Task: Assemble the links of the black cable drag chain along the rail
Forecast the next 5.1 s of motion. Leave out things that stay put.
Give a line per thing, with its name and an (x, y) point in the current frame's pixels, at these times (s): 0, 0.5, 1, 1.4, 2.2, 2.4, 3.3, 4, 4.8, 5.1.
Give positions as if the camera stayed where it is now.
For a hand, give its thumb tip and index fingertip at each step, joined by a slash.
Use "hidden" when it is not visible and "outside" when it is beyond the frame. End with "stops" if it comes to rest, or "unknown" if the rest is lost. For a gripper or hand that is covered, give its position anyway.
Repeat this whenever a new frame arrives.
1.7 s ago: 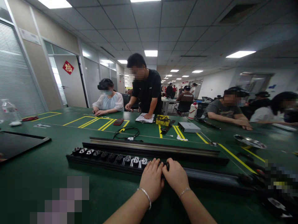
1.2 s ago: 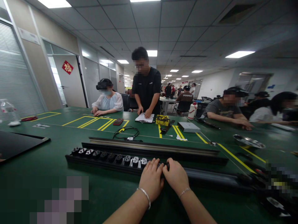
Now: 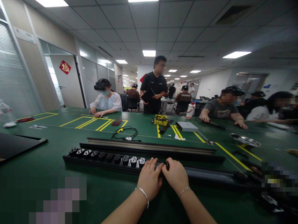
small black chain link: (168, 166) (168, 165) (168, 165) (168, 166) (169, 165) (169, 165) (171, 166) (171, 165) (172, 167) (173, 168)
left hand: (161, 178)/(163, 164) (161, 178)/(163, 164) (161, 178)/(163, 164) (161, 178)/(163, 164) (161, 178)/(163, 164) (161, 178)/(163, 164) (161, 178)/(162, 164) (161, 178)/(161, 162) (167, 179)/(161, 162) (168, 180)/(162, 162)

